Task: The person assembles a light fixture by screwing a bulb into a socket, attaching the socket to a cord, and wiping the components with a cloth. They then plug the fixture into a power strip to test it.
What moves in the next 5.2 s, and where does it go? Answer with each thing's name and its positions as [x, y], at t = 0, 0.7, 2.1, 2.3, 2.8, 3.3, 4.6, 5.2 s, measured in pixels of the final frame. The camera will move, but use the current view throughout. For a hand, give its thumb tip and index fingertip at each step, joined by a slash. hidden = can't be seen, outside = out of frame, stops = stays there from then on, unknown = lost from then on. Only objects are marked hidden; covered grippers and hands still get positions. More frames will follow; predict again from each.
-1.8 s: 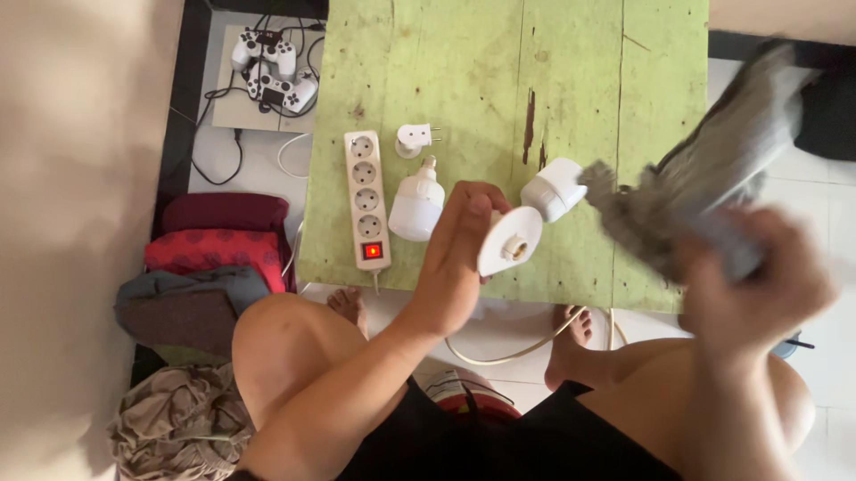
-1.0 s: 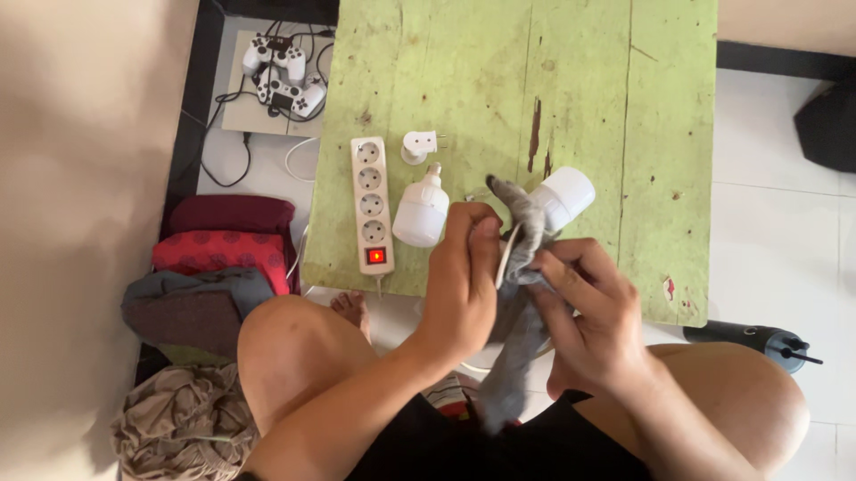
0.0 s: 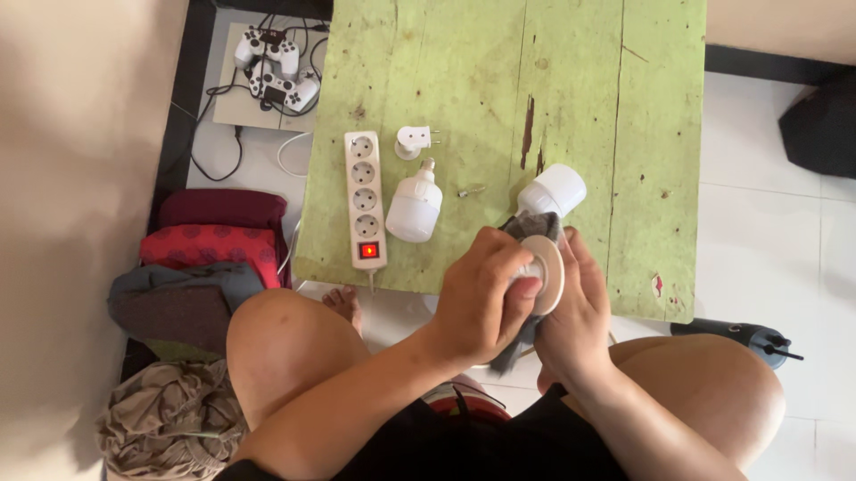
white round plug-in lamp socket: [536, 274] [449, 174] [477, 215] [477, 213] [464, 242] stops
grey cloth: [524, 287] [691, 228] [631, 237] [629, 238] [629, 246] stops
large white LED bulb: [552, 194] [552, 194] [552, 194] [552, 194] [552, 194] [552, 194] [545, 207] [542, 227]
black bulb socket with cord: hidden [513, 230] [513, 230] [513, 230] [513, 230] [513, 230] [513, 230] [504, 268]
left hand: [534, 283]/[525, 253] [448, 176]/[438, 153] [471, 220]/[477, 194] [467, 223]/[477, 200] outside/[534, 448] outside [476, 214]/[470, 190] [496, 228]/[480, 201]
right hand: [561, 252]/[536, 258] [745, 182]/[758, 174] [643, 197]/[662, 186] [642, 199]/[662, 188] [673, 209]/[714, 185] [562, 391]/[569, 367] [561, 226]/[621, 202] [538, 206]/[570, 175]

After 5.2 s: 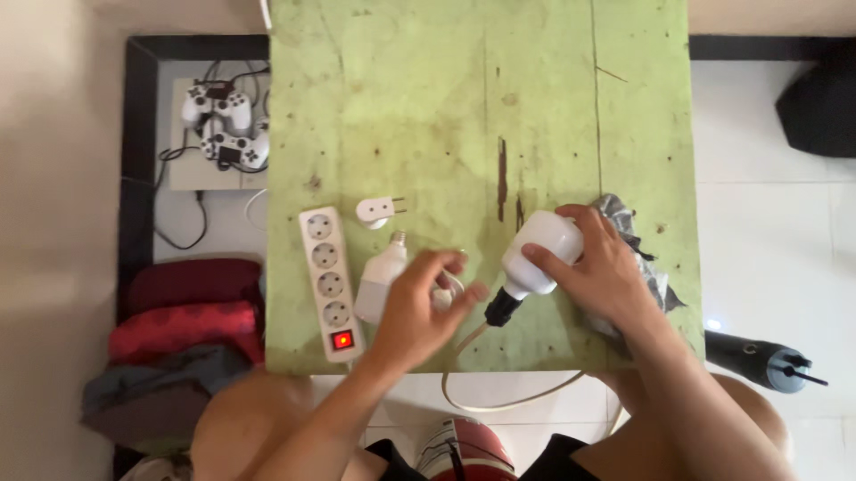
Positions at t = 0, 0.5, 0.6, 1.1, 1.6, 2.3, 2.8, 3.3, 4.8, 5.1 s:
large white LED bulb: [542, 253] [525, 247] [519, 246] [550, 256] [555, 256] [550, 252] [544, 242] [541, 238] [545, 218] [536, 233]
black bulb socket with cord: [503, 306] [474, 311] [476, 310] [488, 317] [496, 319] [493, 317] [488, 310] [489, 309] [512, 343] [516, 346]
left hand: [484, 292]/[465, 259] [516, 318]/[501, 301] [524, 316]/[498, 303] [522, 325]/[507, 320] [526, 322]/[503, 320] [527, 319]/[497, 321] [523, 311]/[498, 312] [521, 310]/[496, 314] [536, 360]/[518, 346] [535, 364]/[518, 350]
right hand: [532, 250]/[566, 207] [547, 256]/[574, 192] [539, 256]/[569, 199] [592, 273]/[578, 189] [593, 265]/[634, 168] [583, 268]/[622, 176] [561, 273]/[592, 181] [557, 274]/[588, 186] [534, 243]/[585, 187] [518, 254]/[570, 199]

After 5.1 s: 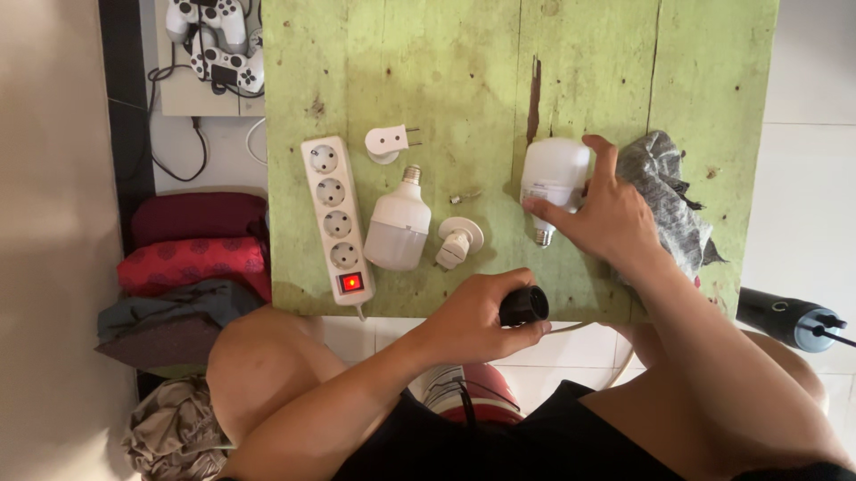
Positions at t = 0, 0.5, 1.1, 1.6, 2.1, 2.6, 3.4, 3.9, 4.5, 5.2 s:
grey cloth: [663, 207] [663, 207] [663, 207] [663, 207] [647, 232] [838, 316] outside outside outside outside
large white LED bulb: [554, 182] [547, 186] [543, 201] [544, 201] [551, 217] stops
black bulb socket with cord: [523, 306] [522, 306] [523, 308] [521, 306] [518, 310] [526, 369] [529, 425] [544, 421] [551, 419] [558, 416]
left hand: [544, 332]/[526, 315] [543, 331]/[524, 314] [544, 331]/[525, 316] [543, 330]/[522, 316] [540, 334]/[521, 317] [563, 394]/[533, 374] [539, 443]/[550, 414] [548, 440]/[559, 407] [543, 431]/[560, 401] [551, 429]/[568, 401]
right hand: [531, 206]/[597, 140] [525, 224]/[587, 134] [518, 228]/[567, 146] [516, 232]/[563, 141] [627, 170]/[671, 128] outside outside/[527, 466] outside/[532, 480] outside/[528, 470] [557, 470]/[562, 449]

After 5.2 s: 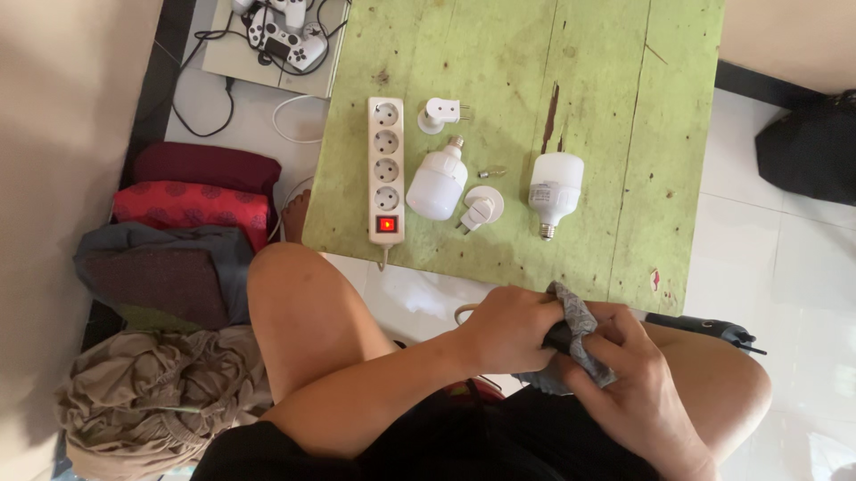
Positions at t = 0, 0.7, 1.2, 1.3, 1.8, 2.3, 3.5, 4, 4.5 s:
grey cloth: [575, 334] [577, 321] [576, 322] [579, 333] [587, 325] [597, 335] [568, 292] [581, 317] [568, 343]
black bulb socket with cord: [558, 337] [562, 335] [561, 323] [562, 330] [572, 304] [622, 297] [552, 312] [550, 330] [536, 302]
left hand: [550, 351]/[568, 320] [555, 350]/[570, 316] [564, 341]/[565, 302] [558, 358]/[561, 322] [561, 335]/[570, 288] [576, 306]/[581, 295] [551, 314]/[554, 277] [558, 345]/[579, 288] [567, 300]/[541, 287]
right hand: [565, 368]/[569, 348] [572, 365]/[577, 340] [564, 359]/[558, 340] [560, 373]/[557, 343] [589, 330]/[594, 316] [648, 314]/[640, 289] [556, 341]/[557, 332] [555, 345]/[565, 330] [687, 318]/[646, 322]

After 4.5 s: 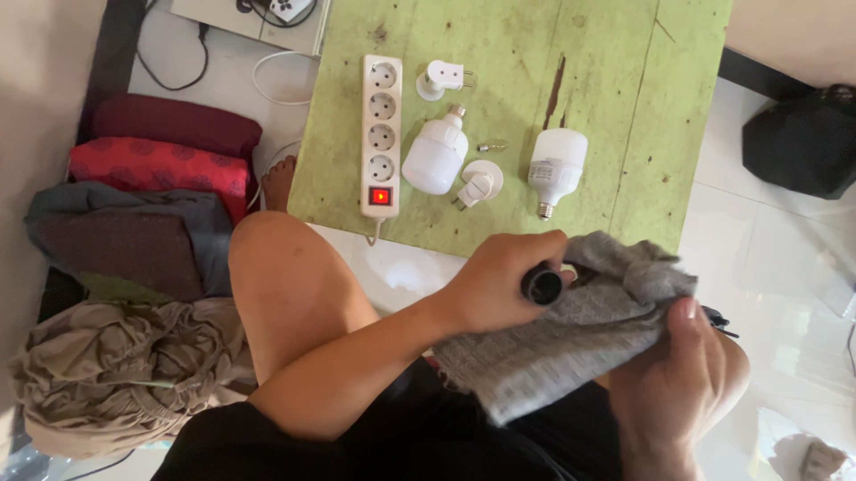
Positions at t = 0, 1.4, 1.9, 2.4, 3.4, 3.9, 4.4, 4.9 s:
grey cloth: [568, 327] [597, 296] [573, 310] [575, 309] [565, 318] [564, 292] [573, 296] [570, 320]
left hand: [573, 284]/[548, 270] [560, 296]/[601, 213] [558, 325]/[604, 233] [546, 297]/[555, 268] [542, 313]/[539, 306] [536, 283]/[533, 276] [543, 294]/[535, 278] [526, 307]/[517, 297]
right hand: [693, 306]/[649, 309] [567, 293]/[583, 273] [566, 301]/[580, 308] [582, 288]/[599, 294] [562, 299]/[583, 299] [547, 292]/[572, 299] [584, 284]/[571, 286] [572, 295]/[572, 275]

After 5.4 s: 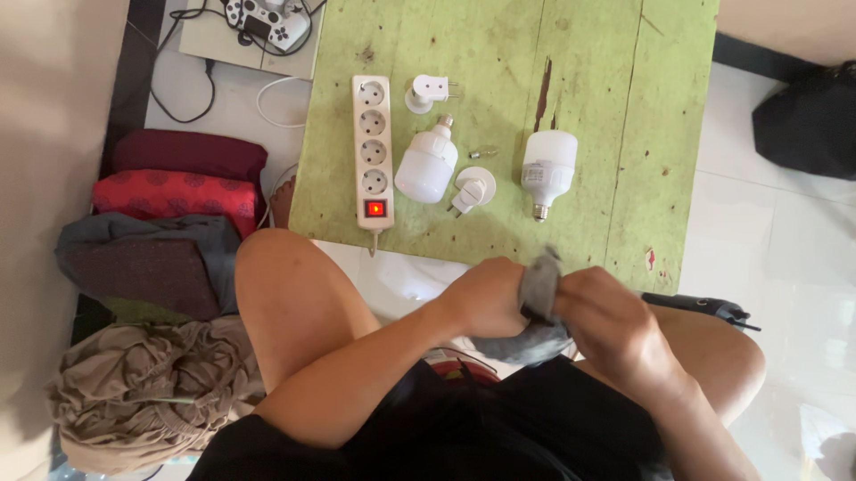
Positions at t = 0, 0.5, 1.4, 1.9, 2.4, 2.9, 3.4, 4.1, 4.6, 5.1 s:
grey cloth: [538, 307] [532, 348] [556, 334] [652, 188] [723, 167] [723, 167] [723, 167] [723, 167] [696, 228] [629, 337]
large white LED bulb: [548, 168] [548, 168] [548, 168] [548, 168] [560, 164] [729, 136] [703, 140] [489, 166] [538, 191] [589, 279]
black bulb socket with cord: [534, 311] [539, 292] [533, 301] [525, 230] [525, 220] [564, 167] [536, 141] [550, 141] stops
left hand: [522, 325]/[515, 314] [524, 302]/[522, 287] [522, 313]/[517, 302] [529, 252]/[522, 223] [533, 237]/[523, 207] [565, 187]/[555, 154] [533, 166]/[535, 127] [500, 171]/[450, 127] [535, 221]/[491, 142] [584, 345]/[564, 226]
right hand: [571, 316]/[554, 305] [560, 305]/[562, 282] [562, 307]/[549, 285] [637, 184]/[670, 166] [543, 181]/[595, 137] [719, 151]/[748, 143] [687, 164]/[722, 146] [587, 199]/[620, 171] [696, 239]/[701, 209] [640, 263]/[618, 275]

